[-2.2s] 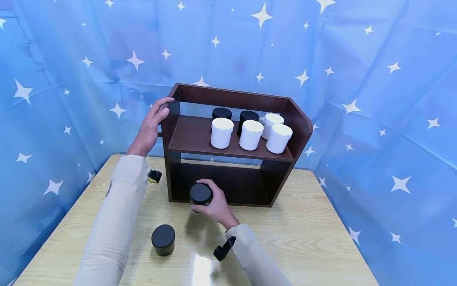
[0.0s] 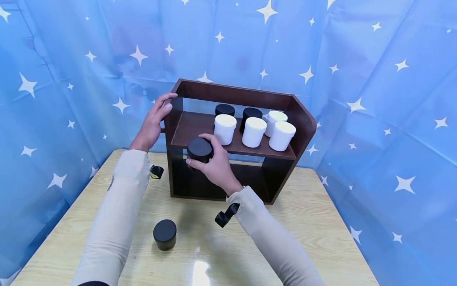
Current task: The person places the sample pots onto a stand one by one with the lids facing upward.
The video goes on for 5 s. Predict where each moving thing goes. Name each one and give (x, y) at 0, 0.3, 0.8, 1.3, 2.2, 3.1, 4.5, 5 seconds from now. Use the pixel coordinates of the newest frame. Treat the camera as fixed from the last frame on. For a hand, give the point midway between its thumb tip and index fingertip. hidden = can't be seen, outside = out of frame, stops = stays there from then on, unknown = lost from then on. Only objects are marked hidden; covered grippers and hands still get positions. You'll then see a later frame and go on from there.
black sample pot: (199, 153) (199, 147) (198, 137) (194, 128) (193, 121) (191, 114) stops
right hand: (199, 148) (198, 142) (197, 130) (195, 122) (195, 114) (196, 108) (196, 97) (196, 95)

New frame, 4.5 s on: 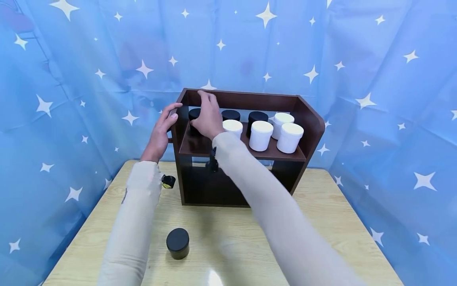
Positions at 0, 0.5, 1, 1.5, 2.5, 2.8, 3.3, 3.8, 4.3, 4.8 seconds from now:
black sample pot: (178, 243) (178, 243) (178, 243) (178, 243) (178, 243) (178, 243) (176, 242) (176, 244) (182, 235) (188, 226)
right hand: (200, 104) (200, 102) (201, 140) (193, 187) (171, 237) (169, 242) (171, 248) (172, 247) (176, 238) (183, 230)

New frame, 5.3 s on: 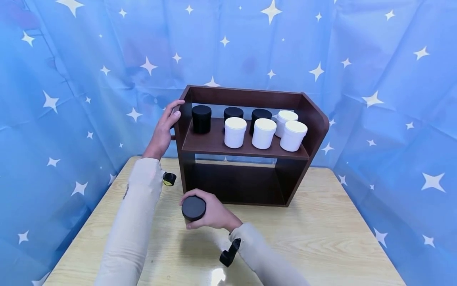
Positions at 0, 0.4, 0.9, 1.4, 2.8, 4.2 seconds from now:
black sample pot: (193, 211) (198, 199) (203, 181) (204, 158) (201, 132) (200, 129)
right hand: (188, 213) (193, 199) (197, 179) (198, 154) (201, 126) (202, 123)

